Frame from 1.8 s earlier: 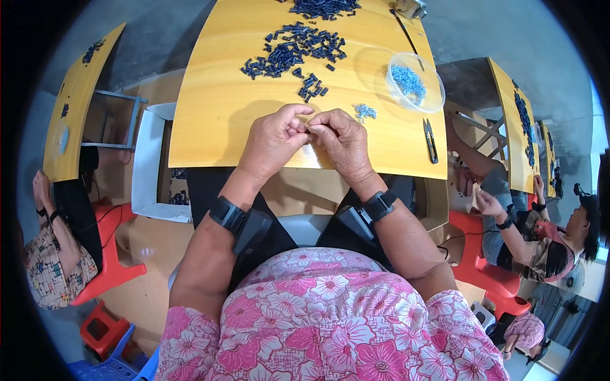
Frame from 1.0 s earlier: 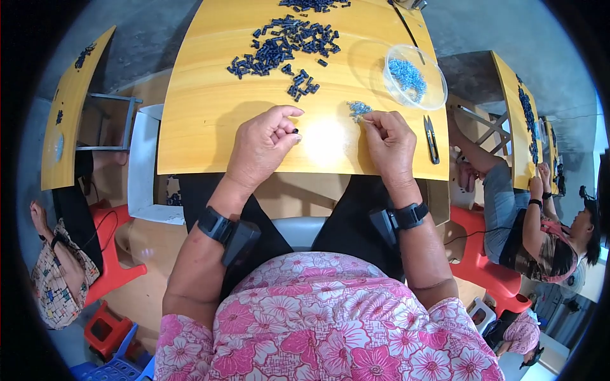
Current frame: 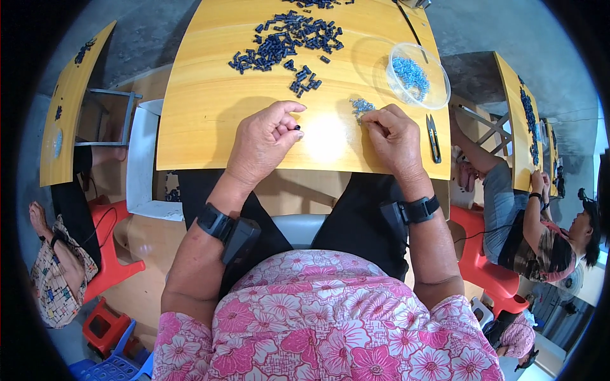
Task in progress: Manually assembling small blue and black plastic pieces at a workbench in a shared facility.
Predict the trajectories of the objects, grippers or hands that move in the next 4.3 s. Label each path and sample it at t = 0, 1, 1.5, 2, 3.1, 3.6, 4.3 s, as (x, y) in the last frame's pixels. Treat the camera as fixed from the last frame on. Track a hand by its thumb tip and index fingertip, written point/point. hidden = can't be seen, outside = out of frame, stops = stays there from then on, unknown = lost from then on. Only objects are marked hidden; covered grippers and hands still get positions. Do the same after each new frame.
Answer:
small black plastic tube piece: (298, 127) (298, 127) (300, 128) (305, 130) (271, 101) (272, 102) (293, 115)
tiny light blue plastic insert: hidden hidden hidden (312, 128) (284, 133) (281, 134) (300, 120)
right hand: (370, 129)/(367, 122) (365, 124)/(363, 120) (369, 127)/(368, 123) (321, 128)/(321, 123) (296, 132)/(297, 128) (287, 139)/(289, 137) (309, 124)/(307, 118)

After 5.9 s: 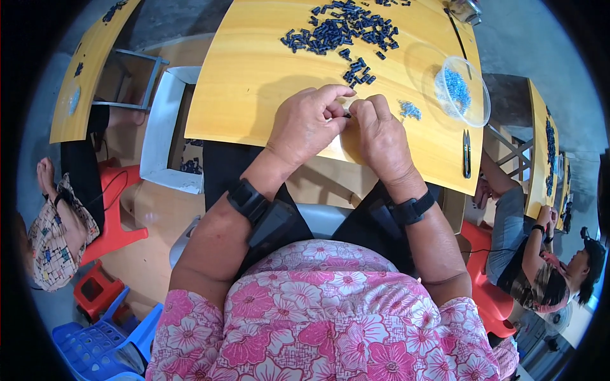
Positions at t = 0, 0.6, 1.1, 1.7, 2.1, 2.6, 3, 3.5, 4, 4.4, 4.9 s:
left hand: (345, 121)/(349, 95) (340, 121)/(350, 94) (345, 122)/(352, 92) (346, 123)/(353, 95) (343, 122)/(351, 99) (337, 127)/(346, 105) (335, 123)/(339, 103) (333, 117)/(339, 98) (332, 118)/(339, 100) stops
right hand: (355, 121)/(359, 113) (349, 128)/(354, 115) (352, 120)/(352, 116) (350, 124)/(353, 116) (350, 120)/(352, 115) (345, 125)/(344, 119) (345, 122)/(342, 115) (347, 125)/(346, 114) (348, 125)/(346, 117) (350, 124)/(346, 118) (353, 119)/(353, 114)

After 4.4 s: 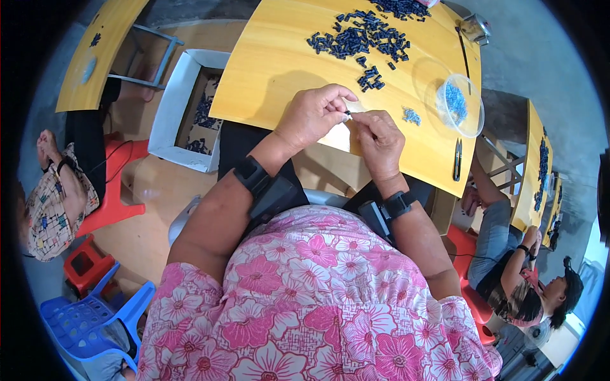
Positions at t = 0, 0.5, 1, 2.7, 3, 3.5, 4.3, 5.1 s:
right hand: (357, 123)/(355, 117) (360, 119)/(360, 114) (368, 117)/(365, 106) (360, 112)/(356, 107) (360, 112)/(355, 107) (360, 114)/(356, 111) stops

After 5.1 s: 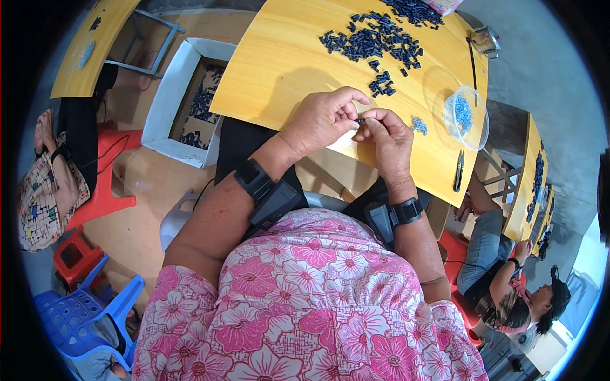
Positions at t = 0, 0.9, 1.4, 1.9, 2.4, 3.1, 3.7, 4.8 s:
right hand: (367, 120)/(362, 117) (363, 119)/(360, 110) (366, 117)/(363, 110) (366, 112)/(362, 112) (361, 113)/(356, 110) (368, 118)/(365, 104) (349, 124)/(356, 106) (351, 124)/(357, 108)

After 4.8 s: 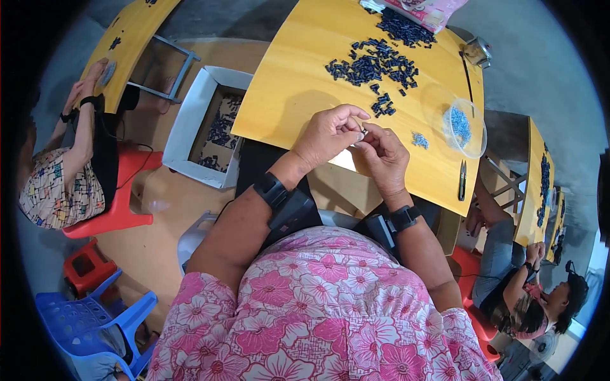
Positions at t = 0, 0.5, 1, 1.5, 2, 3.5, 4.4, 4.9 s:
small black plastic tube piece: (364, 131) (360, 133) (357, 132) (361, 129) (357, 127) hidden (472, 215) hidden
left hand: (356, 133)/(363, 118) (353, 136)/(361, 120) (352, 135)/(359, 118) (353, 132)/(359, 114) (352, 132)/(359, 116) (363, 155)/(363, 131) (339, 125)/(348, 109) (346, 134)/(352, 128)
right hand: (355, 143)/(360, 128) (365, 134)/(361, 131) (360, 132)/(357, 130) (353, 141)/(359, 124) (349, 143)/(361, 124) (355, 146)/(357, 134) (467, 217)/(472, 211) (453, 206)/(453, 204)

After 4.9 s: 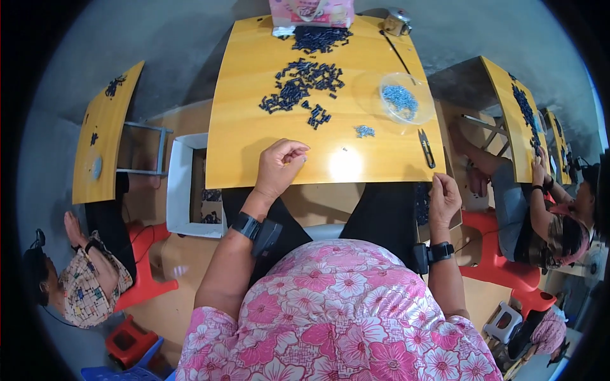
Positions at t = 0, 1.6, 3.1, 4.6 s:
small black plastic tube piece: hidden (329, 127) (310, 149) (310, 151)
right hand: (434, 178)/(434, 176) (333, 128)/(335, 129) (316, 152)/(311, 147) (354, 153)/(354, 150)

